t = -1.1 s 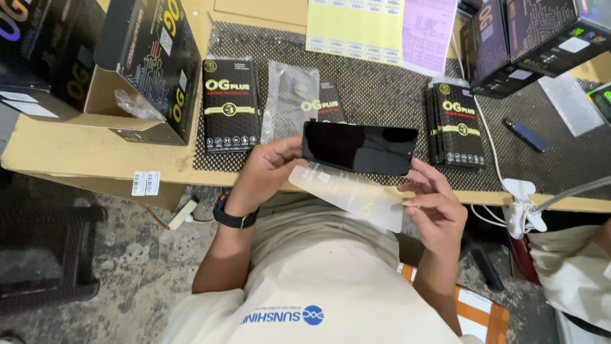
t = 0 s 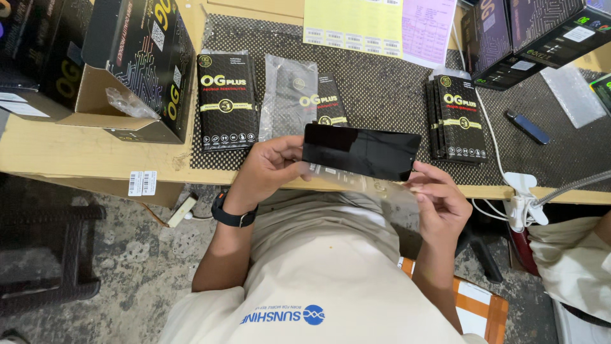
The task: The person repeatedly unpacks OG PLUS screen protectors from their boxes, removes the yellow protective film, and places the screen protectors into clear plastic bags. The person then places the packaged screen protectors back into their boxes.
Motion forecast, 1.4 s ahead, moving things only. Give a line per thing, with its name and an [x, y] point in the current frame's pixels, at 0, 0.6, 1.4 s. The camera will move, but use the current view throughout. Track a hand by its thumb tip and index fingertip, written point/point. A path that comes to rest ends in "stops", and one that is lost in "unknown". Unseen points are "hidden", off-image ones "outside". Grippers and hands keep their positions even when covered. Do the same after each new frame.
black glass screen protector: [361, 152] [360, 158] [361, 170]
translucent printed backing film: [361, 188] [360, 161] [361, 172]
right hand: [418, 198]/[418, 197] [424, 191]/[426, 184] [409, 205]/[413, 203]

